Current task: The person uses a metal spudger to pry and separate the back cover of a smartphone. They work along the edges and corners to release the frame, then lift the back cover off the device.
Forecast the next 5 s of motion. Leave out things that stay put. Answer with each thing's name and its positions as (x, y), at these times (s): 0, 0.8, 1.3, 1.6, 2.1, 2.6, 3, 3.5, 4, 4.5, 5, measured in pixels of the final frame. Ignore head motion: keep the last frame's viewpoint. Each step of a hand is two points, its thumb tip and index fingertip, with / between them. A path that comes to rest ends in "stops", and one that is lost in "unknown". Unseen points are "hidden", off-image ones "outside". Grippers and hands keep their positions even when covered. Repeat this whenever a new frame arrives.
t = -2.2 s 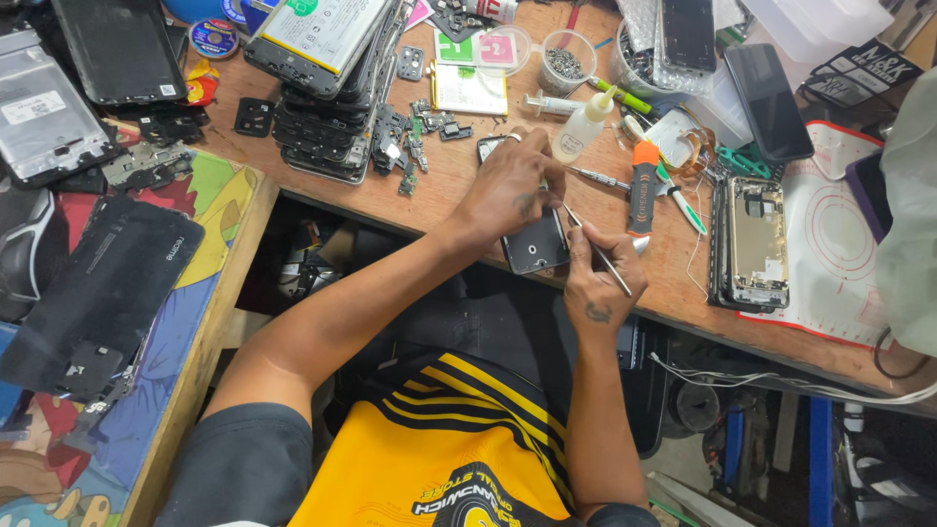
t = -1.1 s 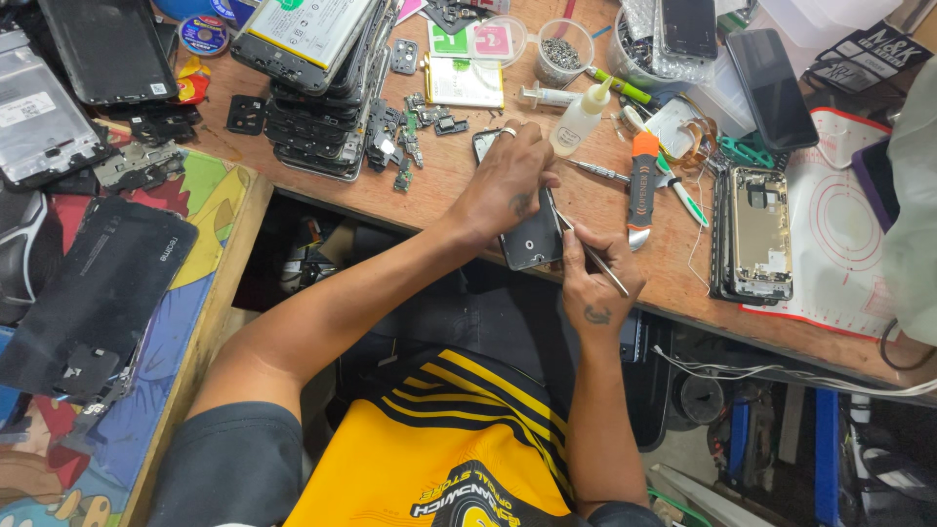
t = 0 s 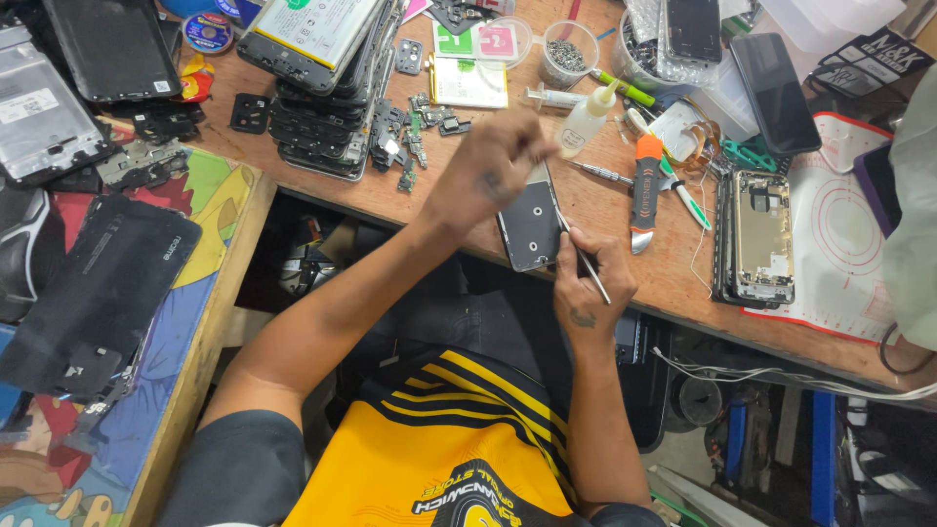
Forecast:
thin metal tweezers (pry tool): (584, 261) (583, 255) (584, 256) (595, 258) (633, 254) (561, 213) (535, 202) (549, 193) (595, 189) (604, 222) (594, 221)
left hand: (551, 145)/(525, 153) (549, 178)/(549, 172) (554, 153)/(538, 148) (556, 168)/(540, 159) (550, 145)/(532, 159) (696, 300)/(688, 294) (704, 316)/(711, 309) (708, 331)/(732, 325) (703, 383)/(751, 385) (529, 201)/(530, 165) (520, 178)/(520, 181)
right hand: (567, 235)/(577, 234) (566, 236)/(576, 234) (567, 236)/(577, 234) (574, 235)/(581, 232) (617, 247)/(620, 240) (522, 211)/(535, 204) (502, 203)/(509, 194) (515, 187)/(521, 177) (563, 169)/(571, 163) (583, 212)/(579, 196) (572, 209)/(571, 194)

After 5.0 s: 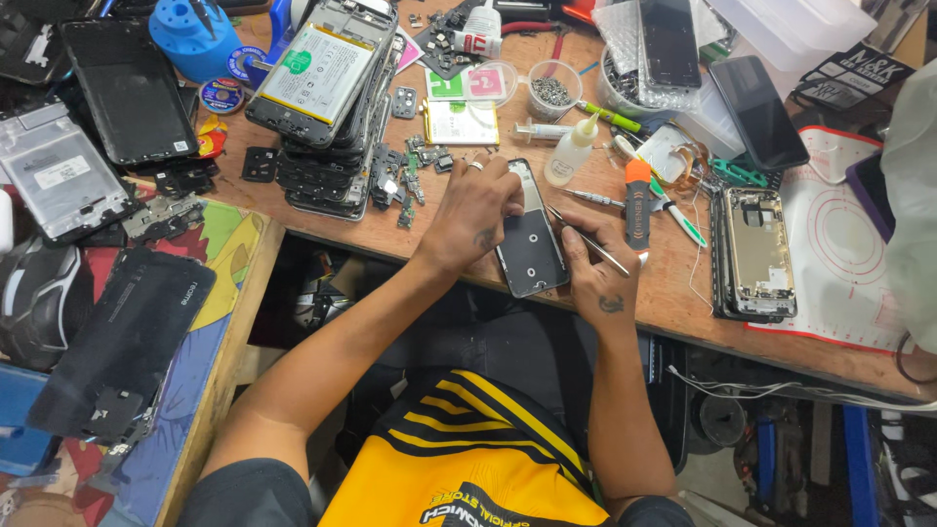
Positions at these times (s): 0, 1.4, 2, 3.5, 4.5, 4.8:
thin metal tweezers (pry tool): (590, 242) (592, 247) (573, 257) (565, 254) stops
left hand: (516, 204)/(517, 207) (527, 232)/(522, 229) (539, 227)/(527, 182) stops
right hand: (567, 231)/(566, 216) (570, 234)/(571, 221) (560, 241)/(563, 227) (554, 246)/(556, 230) (553, 248)/(548, 226) (554, 239)/(549, 218)

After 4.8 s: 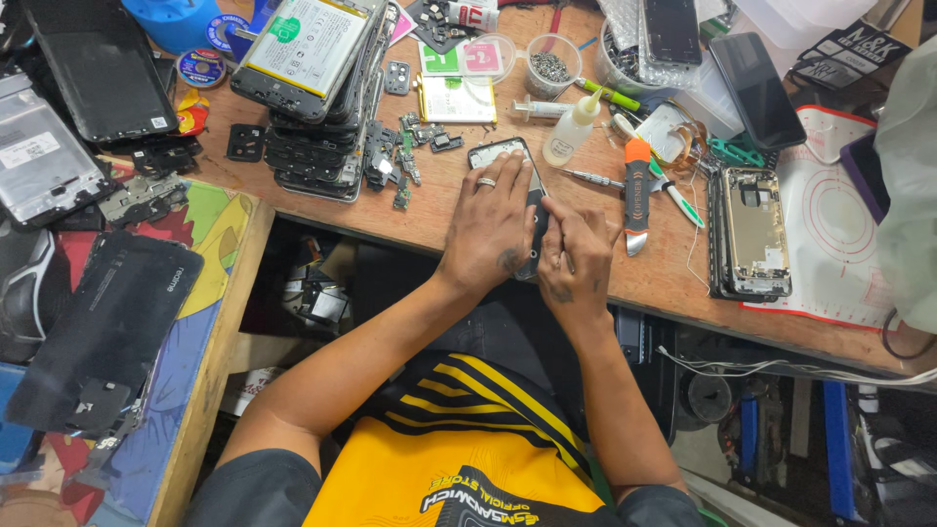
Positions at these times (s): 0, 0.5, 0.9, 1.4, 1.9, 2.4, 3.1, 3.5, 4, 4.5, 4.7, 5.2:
thin metal tweezers (pry tool): (562, 240) (589, 222) (588, 218) (579, 244) (566, 241) (587, 219) (571, 236) (568, 240) (560, 234) (582, 215) (590, 216) (600, 241)
left hand: (533, 212)/(524, 164) (532, 215)/(524, 163) (530, 216)/(522, 167) (530, 215)/(526, 169) (529, 216)/(525, 167) (530, 215)/(524, 167) (534, 210)/(520, 163) (535, 210)/(517, 158) (535, 211)/(518, 151) (533, 213)/(518, 150) (534, 213)/(521, 154) (544, 221)/(540, 214)
right hand: (552, 222)/(547, 200) (578, 209)/(564, 197) (582, 208)/(566, 196) (570, 234)/(563, 216) (559, 228)/(551, 211) (581, 208)/(566, 198) (565, 224)/(557, 210) (560, 227)/(554, 211) (550, 219)/(545, 198) (571, 204)/(559, 191) (585, 206)/(573, 194) (598, 233)/(578, 221)

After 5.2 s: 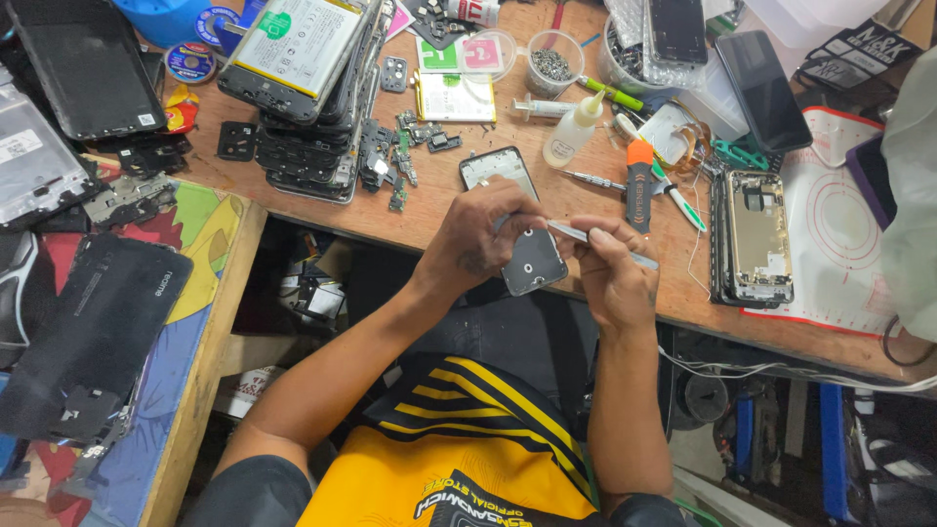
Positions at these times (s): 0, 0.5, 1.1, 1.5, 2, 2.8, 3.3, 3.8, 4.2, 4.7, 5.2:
thin metal tweezers (pry tool): (600, 243) (624, 246) (581, 238) (579, 236) (576, 219) (596, 229) (581, 235) (583, 233) (582, 235) (564, 237) (564, 236)
left hand: (544, 223)/(539, 215) (482, 221)/(481, 227) (527, 191)/(530, 164) (525, 195)/(525, 154) (524, 196)/(524, 153) (536, 190)/(539, 181) (537, 168)/(531, 165) (538, 158)/(525, 157) (526, 158)/(522, 162) (527, 199)/(522, 204) (525, 165)/(518, 137)
right hand: (599, 235)/(578, 222) (628, 235)/(607, 220) (560, 222)/(561, 204) (559, 215)/(559, 198) (555, 204)/(556, 191) (574, 213)/(571, 199) (563, 215)/(565, 200) (564, 215)/(567, 199) (562, 215)/(564, 199) (550, 222)/(550, 203) (549, 221)/(550, 203)

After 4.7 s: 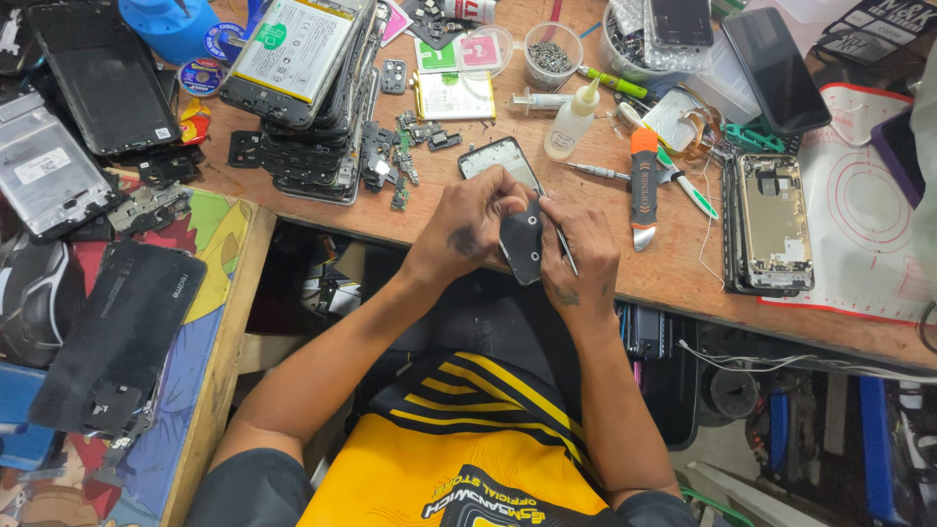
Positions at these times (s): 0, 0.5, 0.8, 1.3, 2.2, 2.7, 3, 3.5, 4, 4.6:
thin metal tweezers (pry tool): (559, 234) (560, 233) (562, 240) (554, 232) (555, 194) (575, 189) (583, 207) (570, 216) (570, 214) (581, 217)
left hand: (521, 197)/(516, 202) (519, 163)/(511, 136) (512, 172)/(509, 142) (510, 176)/(508, 134) (508, 177)/(504, 127) (507, 179)/(505, 131) (508, 182)/(511, 144) (524, 153)/(518, 150) (515, 140)/(513, 135) (527, 167)/(516, 164)
right hand: (545, 220)/(544, 201) (544, 218)/(544, 200) (552, 228)/(553, 197) (543, 219)/(544, 203) (540, 188)/(536, 176) (559, 183)/(557, 172) (568, 194)/(565, 182) (552, 202)/(548, 193) (551, 201)/(547, 192) (569, 205)/(562, 199)

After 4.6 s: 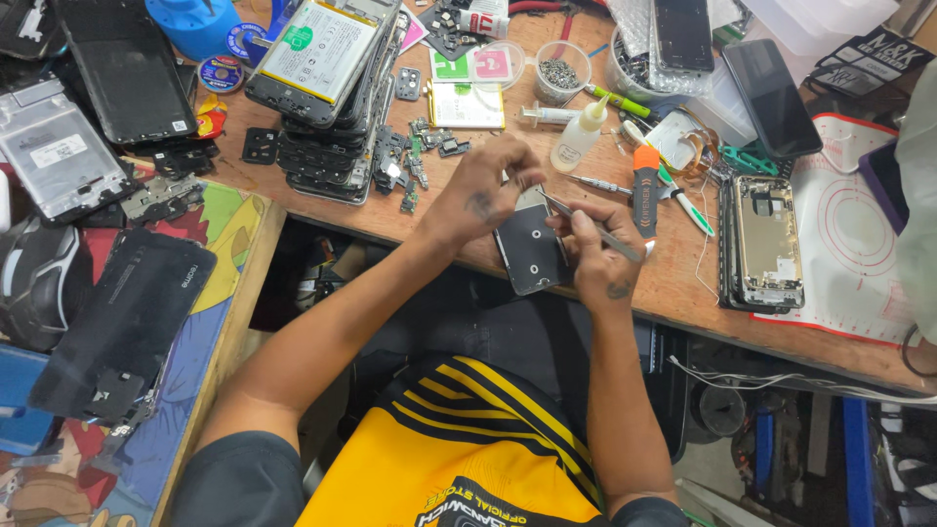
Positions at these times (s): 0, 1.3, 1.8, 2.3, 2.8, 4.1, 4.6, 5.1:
black and silver smartphone frame: (523, 222) (523, 222) (519, 229) (522, 237) (524, 239) (525, 239) (527, 241) (527, 228)
thin metal tweezers (pry tool): (591, 227) (595, 232) (579, 226) (572, 235) (562, 241) (548, 208) (557, 205) (569, 209)
left hand: (543, 175)/(533, 172) (511, 191)/(504, 182) (527, 212)/(516, 161) (538, 224)/(521, 172) (540, 225)/(517, 168) (535, 223)/(514, 171) (532, 224)/(515, 170) (539, 197)/(545, 171)
right hand: (580, 214)/(573, 208) (571, 224)/(575, 206) (582, 242)/(595, 194) (564, 245)/(572, 206) (559, 248)/(558, 211) (549, 213)/(546, 195) (556, 214)/(546, 178) (566, 216)/(569, 191)

